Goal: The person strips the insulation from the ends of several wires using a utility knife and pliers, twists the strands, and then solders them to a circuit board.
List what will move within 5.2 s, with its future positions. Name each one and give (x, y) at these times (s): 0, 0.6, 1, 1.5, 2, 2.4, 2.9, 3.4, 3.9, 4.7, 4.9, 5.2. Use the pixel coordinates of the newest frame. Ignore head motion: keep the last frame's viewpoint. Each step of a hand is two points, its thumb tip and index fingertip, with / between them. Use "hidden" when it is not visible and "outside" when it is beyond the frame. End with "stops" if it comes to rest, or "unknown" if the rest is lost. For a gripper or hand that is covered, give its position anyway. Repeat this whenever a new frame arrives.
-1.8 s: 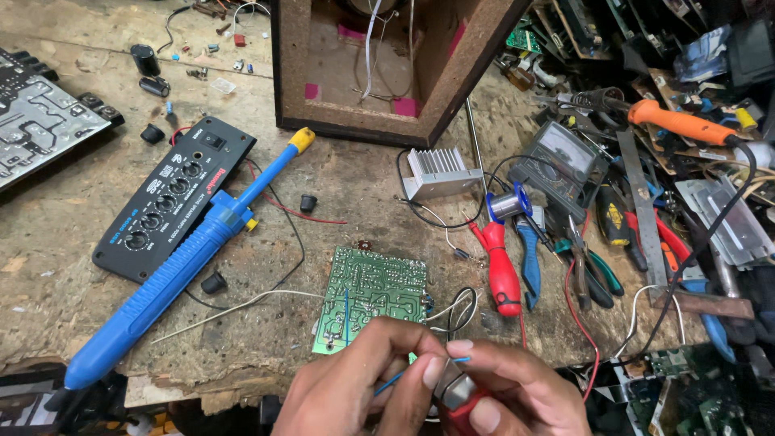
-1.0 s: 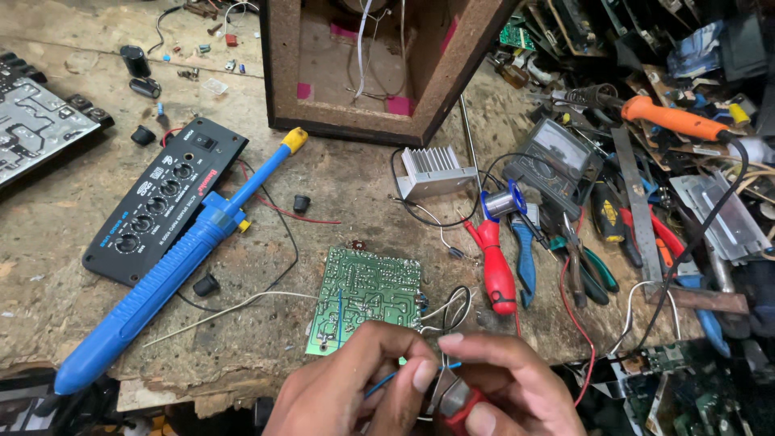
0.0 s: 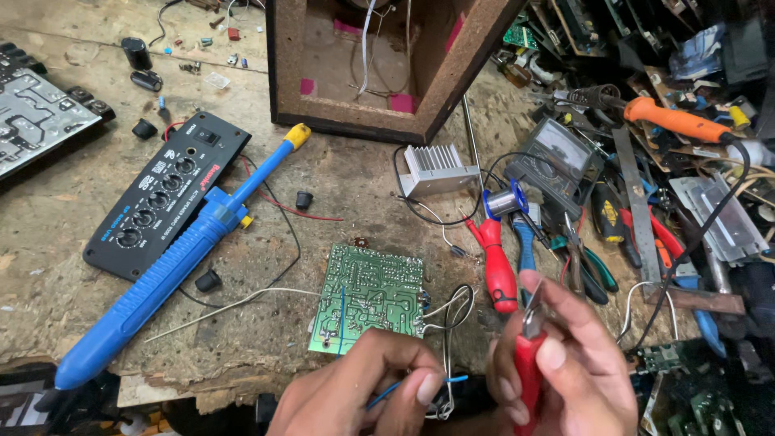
red-handled cutting pliers: (528, 351) (458, 410) (460, 410) (460, 407) (461, 403) (460, 405) (514, 374) (465, 409) (457, 411) (461, 410) (465, 407) (525, 355)
thin blue wire: (386, 392) (386, 387) (391, 387) (391, 385) (391, 382) (391, 380) (379, 372) (380, 377) (384, 385) stops
left hand: (429, 367)/(432, 389) (435, 361)/(433, 374) (432, 361)/(439, 370) (428, 357)/(435, 366) (430, 359)/(437, 363) (428, 357)/(434, 361) (418, 352)/(427, 364) (433, 352)/(424, 370) (439, 360)/(428, 378) (444, 357)/(434, 383) (444, 364)/(441, 382) (436, 366)/(431, 396)
right hand: (548, 354)/(531, 274) (472, 414)/(449, 356) (483, 417)/(454, 353) (480, 410)/(456, 349) (479, 408)/(457, 346) (481, 406)/(455, 344) (533, 373)/(498, 299) (482, 411)/(447, 336) (470, 412)/(437, 337) (475, 416)/(447, 351) (484, 411)/(462, 356) (540, 356)/(527, 279)

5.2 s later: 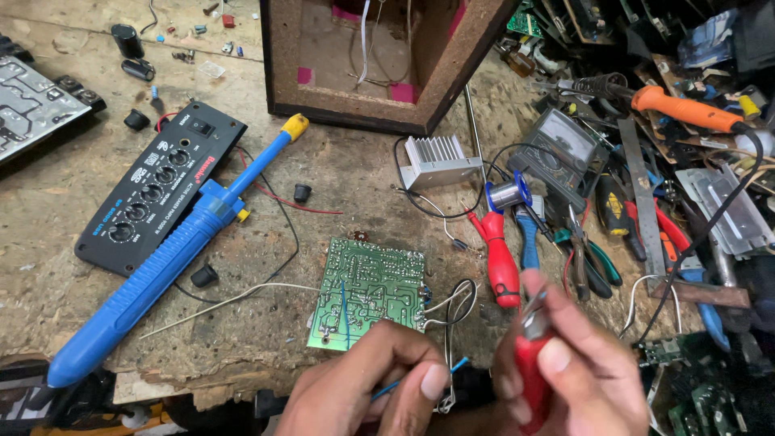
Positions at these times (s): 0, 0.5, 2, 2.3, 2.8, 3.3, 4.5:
red-handled cutting pliers: (530, 354) (479, 411) (508, 387) (478, 397) (464, 402) (465, 406) (472, 414)
thin blue wire: (387, 389) (393, 384) (387, 382) (401, 380) (403, 390) (406, 397) (413, 416)
left hand: (438, 366)/(433, 395) (444, 364)/(435, 387) (425, 360)/(428, 375) (438, 366)/(434, 382) (452, 375)/(441, 392) (447, 392)/(443, 400) (456, 385)/(458, 415)
right hand: (546, 356)/(532, 276) (499, 416)/(456, 344) (538, 384)/(494, 349) (494, 400)/(475, 360) (468, 412)/(466, 367) (476, 421)/(468, 374) (480, 421)/(475, 385)

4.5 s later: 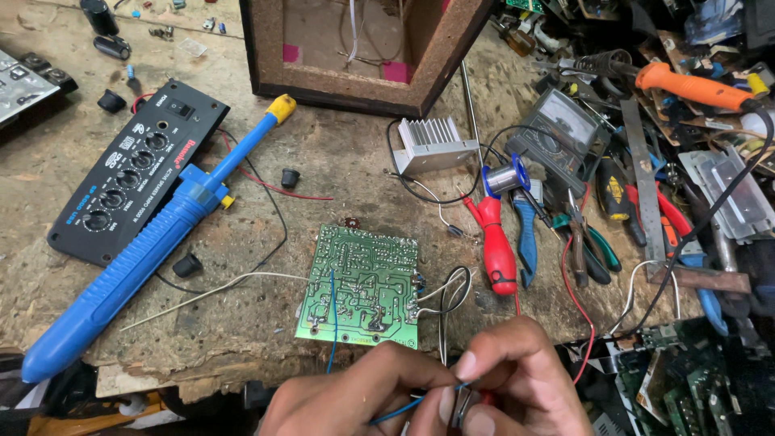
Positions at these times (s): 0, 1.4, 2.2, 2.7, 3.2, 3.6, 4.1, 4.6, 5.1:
red-handled cutting pliers: (465, 406) (527, 361) (465, 401) (469, 395) (484, 391) (465, 396) (466, 394) (464, 380) (495, 385)
thin blue wire: (402, 408) (416, 420) (404, 400) (404, 398) (397, 393) (402, 393) (404, 398) (398, 391) (383, 393)
left hand: (448, 377)/(450, 408) (453, 393)/(462, 423) (447, 374)/(453, 392) (446, 372)/(455, 391) (447, 373)/(446, 386) (445, 368)/(444, 393) (437, 372)/(449, 395) (432, 368)/(445, 381) (433, 366)/(431, 408)
right hand: (473, 413)/(469, 375) (546, 351)/(529, 311) (468, 410)/(475, 369) (480, 399)/(473, 363) (481, 397)/(476, 349) (472, 412)/(471, 365) (476, 403)/(472, 367) (468, 390)/(466, 348) (491, 397)/(490, 340)

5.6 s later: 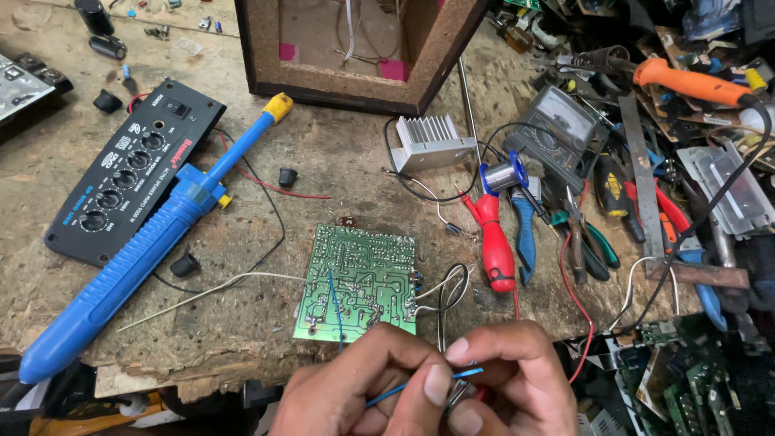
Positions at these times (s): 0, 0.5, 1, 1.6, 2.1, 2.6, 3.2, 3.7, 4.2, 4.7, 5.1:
red-handled cutting pliers: (460, 395) (464, 391) (512, 369) (469, 390) (469, 390) (468, 387) (466, 375) (467, 370) (509, 366) (473, 389) (472, 391)
left hand: (447, 366)/(441, 395) (451, 367)/(440, 401) (443, 362)/(444, 386) (449, 363)/(447, 383) (450, 368)/(451, 391) (440, 367)/(453, 384) (441, 362)/(447, 369) (436, 361)/(447, 366) (436, 359)/(436, 398) (445, 361)/(439, 405) (454, 365)/(449, 396)
right hand: (458, 405)/(462, 359) (463, 401)/(468, 365) (517, 351)/(506, 313) (474, 406)/(468, 356) (475, 399)/(474, 359) (482, 395)/(468, 356) (478, 380)/(465, 343) (477, 378)/(462, 337) (515, 382)/(499, 316) (471, 398)/(460, 349) (469, 406)/(436, 332)

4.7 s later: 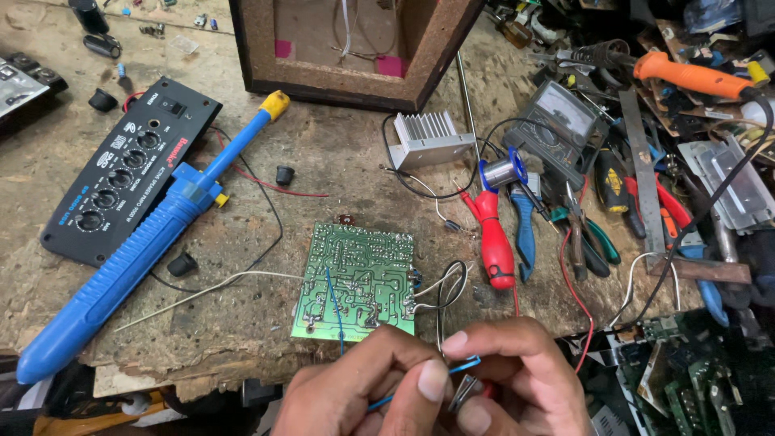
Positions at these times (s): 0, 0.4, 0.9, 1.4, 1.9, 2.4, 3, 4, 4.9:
red-handled cutting pliers: (467, 391) (467, 393) (468, 395) (463, 376) (517, 348) (458, 223) (429, 235) (454, 267) (453, 267)
thin blue wire: (383, 401) (389, 402) (394, 404) (395, 396) (431, 305) (333, 118) (361, 191) (378, 217) (378, 224)
left hand: (439, 363)/(433, 407) (448, 367)/(444, 398) (448, 376)/(446, 397) (443, 369)/(445, 380) (412, 321)/(405, 332) (383, 93)/(381, 113) (407, 171)/(412, 179) (427, 210)/(431, 209) (421, 217)/(422, 214)
right hand: (465, 400)/(455, 350) (463, 409)/(431, 333) (468, 410)/(436, 326) (463, 385)/(426, 328) (529, 300)/(484, 259) (447, 148)/(453, 130) (437, 218)/(449, 179) (447, 226)/(451, 199) (448, 224)/(447, 197)

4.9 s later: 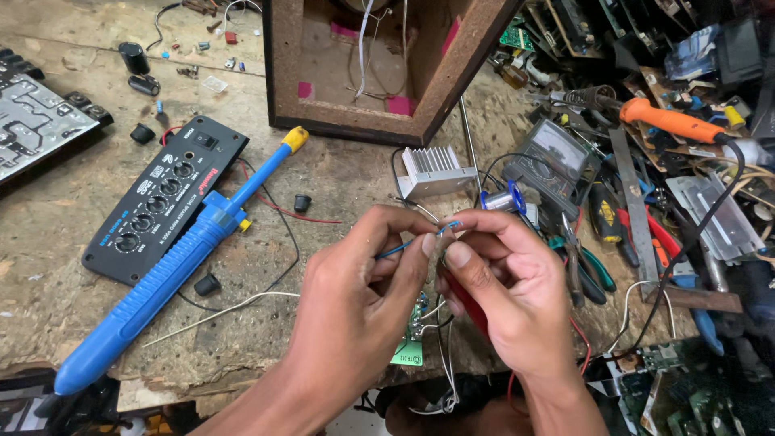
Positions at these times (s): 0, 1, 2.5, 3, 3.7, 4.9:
red-handled cutting pliers: (458, 288) (447, 285) (454, 302) (454, 303) (467, 309) (469, 311)
thin blue wire: (394, 249) (383, 259) (395, 272) (390, 270) (398, 277) (401, 281)
left hand: (431, 245)/(433, 242) (425, 247)/(429, 254) (436, 265)/(435, 271) (435, 263)/(435, 273) (441, 273)/(443, 276) (443, 276)/(439, 278)
right hand: (454, 251)/(452, 228) (451, 273)/(450, 239) (454, 283)/(447, 246) (458, 283)/(452, 253) (466, 280)/(457, 260) (464, 284)/(457, 258)

